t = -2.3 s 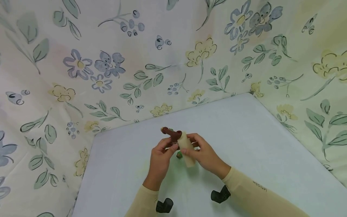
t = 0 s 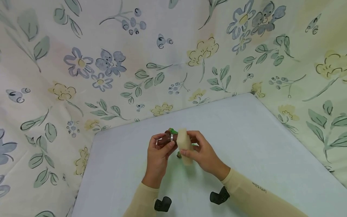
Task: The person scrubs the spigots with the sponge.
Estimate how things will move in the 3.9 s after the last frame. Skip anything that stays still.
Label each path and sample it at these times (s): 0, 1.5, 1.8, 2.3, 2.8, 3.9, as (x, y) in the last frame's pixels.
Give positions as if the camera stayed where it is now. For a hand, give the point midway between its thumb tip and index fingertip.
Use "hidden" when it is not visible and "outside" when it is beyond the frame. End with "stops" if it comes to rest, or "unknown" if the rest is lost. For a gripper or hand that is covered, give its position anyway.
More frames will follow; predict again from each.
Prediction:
beige sponge: (185, 145) (188, 145) (188, 145) (182, 151) (187, 147) (192, 143)
brown spigot: (168, 138) (170, 140) (170, 141) (164, 135) (146, 138) (139, 159)
left hand: (169, 139) (170, 141) (170, 140) (165, 135) (149, 142) (139, 165)
right hand: (183, 142) (185, 142) (186, 142) (180, 148) (185, 143) (190, 139)

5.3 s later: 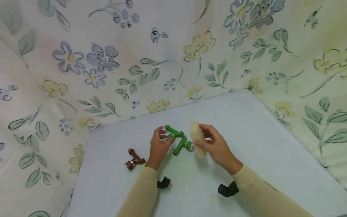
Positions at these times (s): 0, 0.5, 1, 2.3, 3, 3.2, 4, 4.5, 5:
beige sponge: (198, 139) (197, 139) (195, 141) (187, 141) (183, 146) (182, 149) (184, 146) (187, 144) (187, 144)
green spigot: (173, 133) (173, 133) (167, 134) (174, 143) (173, 140) (172, 136) (172, 142) stops
right hand: (196, 134) (195, 135) (193, 137) (185, 137) (182, 143) (180, 145) (181, 142) (184, 140) (184, 140)

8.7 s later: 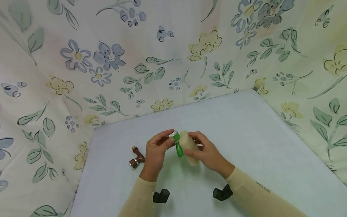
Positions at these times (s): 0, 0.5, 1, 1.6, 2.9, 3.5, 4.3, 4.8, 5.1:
beige sponge: (189, 147) (192, 143) (186, 150) (189, 145) (193, 139) (194, 140) (191, 144) stops
green spigot: (178, 143) (180, 144) (175, 137) (175, 138) (178, 138) (180, 139) (176, 137) stops
left hand: (172, 136) (173, 137) (170, 135) (165, 132) (170, 138) (171, 138) (169, 137) stops
right hand: (186, 144) (190, 139) (184, 146) (187, 141) (191, 135) (193, 135) (189, 140) stops

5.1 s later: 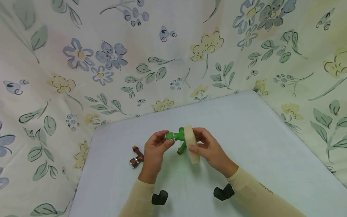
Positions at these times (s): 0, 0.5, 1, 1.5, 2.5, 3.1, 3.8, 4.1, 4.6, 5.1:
left hand: (170, 137) (169, 137) (171, 139) (172, 138) (170, 138) (170, 139) (172, 140) (171, 139) (175, 140) (184, 148)

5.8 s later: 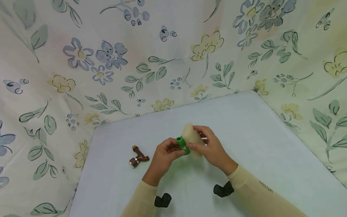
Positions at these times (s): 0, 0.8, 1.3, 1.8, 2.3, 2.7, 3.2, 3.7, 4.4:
beige sponge: (192, 139) (194, 139) (187, 146) (187, 147) (191, 142) (195, 138) (193, 140) (187, 148) (190, 144)
green spigot: (182, 144) (183, 144) (178, 138) (177, 139) (181, 146) (184, 145) (184, 144) (178, 137) (180, 144)
right hand: (190, 136) (192, 136) (186, 143) (185, 144) (188, 140) (193, 134) (191, 137) (186, 144) (187, 140)

